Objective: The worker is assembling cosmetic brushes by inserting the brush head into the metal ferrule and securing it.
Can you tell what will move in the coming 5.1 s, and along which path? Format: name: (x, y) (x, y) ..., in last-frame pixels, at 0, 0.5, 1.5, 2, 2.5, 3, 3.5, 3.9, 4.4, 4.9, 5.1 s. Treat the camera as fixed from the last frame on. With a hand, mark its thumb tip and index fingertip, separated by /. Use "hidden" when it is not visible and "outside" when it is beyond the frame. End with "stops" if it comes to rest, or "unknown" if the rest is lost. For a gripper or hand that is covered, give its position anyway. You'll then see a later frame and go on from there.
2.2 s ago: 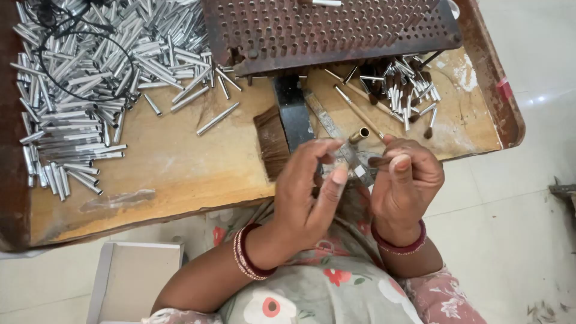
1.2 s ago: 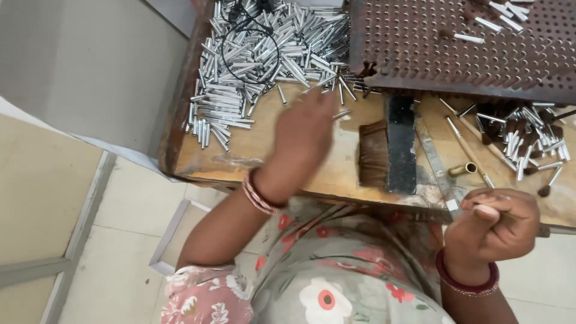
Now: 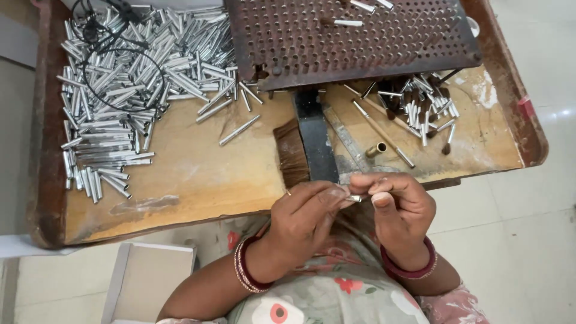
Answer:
silver metal ferrule: (354, 198) (356, 203) (349, 205) (316, 182) (300, 169) (305, 175) (351, 215) (353, 221) (352, 214) (391, 210) (397, 208)
metal-tipped wooden stick: (383, 133) (383, 133) (383, 133) (383, 133) (348, 198) (346, 194) (397, 140) stops
tuft of brown bristles: (367, 196) (371, 205) hidden hidden hidden hidden (343, 212) (342, 210) (342, 207) (387, 197) (390, 197)
left hand: (338, 203)/(343, 191) (341, 208)/(345, 196) (343, 210)/(343, 200) (319, 187)/(318, 181) (301, 176)/(303, 165) (308, 181)/(306, 182) (354, 225)/(352, 210) (334, 212)/(336, 208) (351, 222)/(352, 214) (365, 233)/(363, 204) (368, 242)/(353, 229)
right hand: (384, 197)/(379, 188) (368, 202)/(376, 197) (369, 247)/(369, 183) (406, 131)/(412, 125) (370, 202)/(377, 199) (369, 197)/(371, 195) (358, 226)/(365, 207) (359, 227)/(369, 217) (357, 227)/(364, 218) (390, 218)/(401, 212) (408, 214)/(404, 207)

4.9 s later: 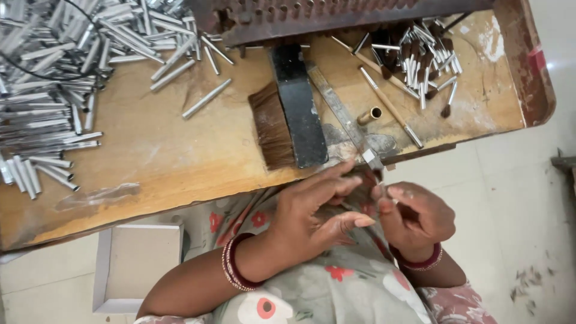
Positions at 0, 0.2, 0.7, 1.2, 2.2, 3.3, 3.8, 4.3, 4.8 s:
silver metal ferrule: (382, 187) (387, 184) (392, 174) hidden hidden hidden hidden hidden hidden
tuft of brown bristles: hidden hidden hidden hidden (279, 152) (347, 185) (389, 116) hidden hidden
left hand: (354, 217)/(351, 184) (356, 222)/(340, 209) (367, 232)/(362, 203) (290, 178)/(285, 120) (270, 175)/(266, 148) (337, 187)/(334, 191) (384, 177)/(390, 106) (361, 131)/(396, 76) (338, 146)/(327, 92)
right hand: (380, 196)/(393, 189) (398, 190)/(395, 183) (404, 179)/(403, 171) (328, 164)/(333, 148) (288, 153)/(296, 149) (335, 191)/(343, 170) (398, 112)/(398, 112) (386, 121)/(390, 112) (360, 146)/(392, 91)

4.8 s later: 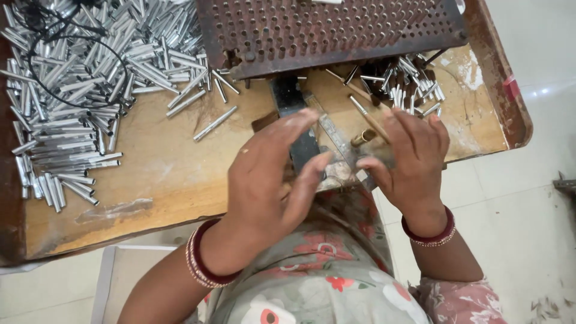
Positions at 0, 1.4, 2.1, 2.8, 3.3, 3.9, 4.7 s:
silver metal ferrule: hidden hidden hidden hidden hidden (274, 122) (342, 205)
tuft of brown bristles: hidden hidden (369, 184) (353, 188) (382, 178) (374, 186) (355, 203)
left hand: (328, 163)/(315, 117) (245, 156)/(233, 152) (356, 192)/(352, 174) (333, 192)/(335, 196) (160, 85)/(159, 84) (273, 143)/(276, 110) (318, 208)/(331, 197)
right hand: (351, 164)/(377, 114) (363, 133)/(375, 119) (397, 186)/(383, 181) (349, 183)/(358, 183) (389, 174)/(392, 166) (383, 185)/(380, 179) (369, 201)/(366, 194)

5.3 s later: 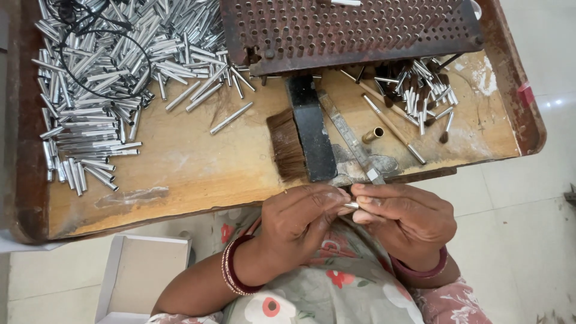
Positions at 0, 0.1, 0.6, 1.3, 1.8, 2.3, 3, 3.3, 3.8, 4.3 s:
silver metal ferrule: (351, 205) (349, 208) (344, 204) (318, 184) (291, 164) (297, 172) (348, 216) (347, 218) (355, 218) (386, 200)
metal-tipped wooden stick: (394, 129) (394, 129) (394, 129) (394, 129) (357, 199) (396, 181) (382, 129) stops
tuft of brown bristles: (363, 206) (362, 209) (360, 204) hidden hidden (280, 166) (313, 187) (326, 195) (348, 209) (379, 190)
left hand: (336, 206)/(340, 196) (336, 208)/(339, 198) (334, 207)/(334, 198) (324, 193)/(324, 181) (294, 172)/(295, 164) (303, 181)/(301, 181) (329, 207)/(334, 204) (327, 209)/(333, 207) (356, 226)/(359, 222) (360, 237)/(346, 221)
right hand: (355, 214)/(366, 199) (352, 209)/(364, 195) (377, 244)/(388, 183) (388, 158)/(396, 150) (369, 198)/(377, 192) (373, 178)/(381, 171) (348, 223)/(356, 207) (349, 223)/(359, 211) (353, 240)/(370, 219) (397, 205)/(393, 199)

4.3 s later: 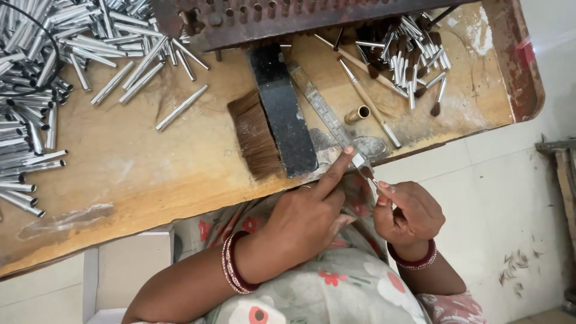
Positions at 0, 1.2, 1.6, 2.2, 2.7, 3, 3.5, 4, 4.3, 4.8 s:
silver metal ferrule: (374, 184) (406, 104) stops
small brass cup: (357, 115) (357, 115) (357, 115) (357, 115) (357, 115) (357, 115) (357, 115) (362, 110) (365, 107) (368, 103)
tuft of brown bristles: hidden hidden hidden hidden (275, 156) (303, 181) (334, 181) (378, 106) hidden hidden
left hand: (347, 225)/(331, 208) (290, 194)/(235, 114) (236, 206)/(217, 106) (249, 175)/(230, 138) (265, 169)/(259, 157) (290, 191)/(282, 184) (305, 186)/(305, 195) (369, 132)/(384, 54) (357, 120)/(383, 59) (336, 120)/(333, 79)
right hand: (386, 188)/(383, 182) (301, 165)/(305, 152) (349, 170)/(295, 87) (269, 153)/(275, 150) (286, 147)/(292, 144) (314, 184)/(325, 168) (349, 181)/(349, 166) (384, 97)/(388, 95) (377, 111)/(384, 102) (364, 111)/(377, 84)

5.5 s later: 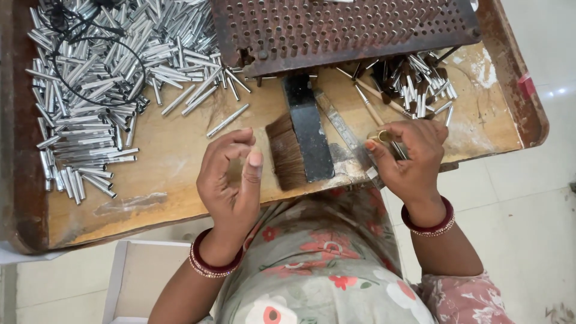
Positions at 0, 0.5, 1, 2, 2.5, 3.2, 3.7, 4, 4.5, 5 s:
silver metal ferrule: (233, 88) (233, 88) (233, 88) (233, 88) (272, 122) (347, 187) (350, 203) (349, 207) (337, 207) (332, 206)
small brass cup: (380, 137) (368, 142) stops
tuft of brown bristles: hidden hidden (385, 136) (358, 194) (387, 180) (367, 191) (365, 202) (363, 207) (359, 208) hidden
left hand: (257, 152)/(252, 154) (261, 154)/(254, 156) (297, 171)/(287, 157) (349, 200)/(352, 204) (216, 97)/(219, 96) (316, 199)/(348, 180) (335, 204)/(332, 195) (333, 206)/(335, 197) (326, 211)/(327, 202) (323, 210)/(323, 201)
right hand: (365, 142)/(383, 132) (364, 143)/(381, 126) (394, 133)/(394, 133) (359, 194)/(367, 191) (395, 183)/(393, 174) (386, 197)/(381, 184) (377, 201)/(371, 194) (370, 205)/(368, 198) (346, 253)/(352, 187) (352, 222)/(373, 181)

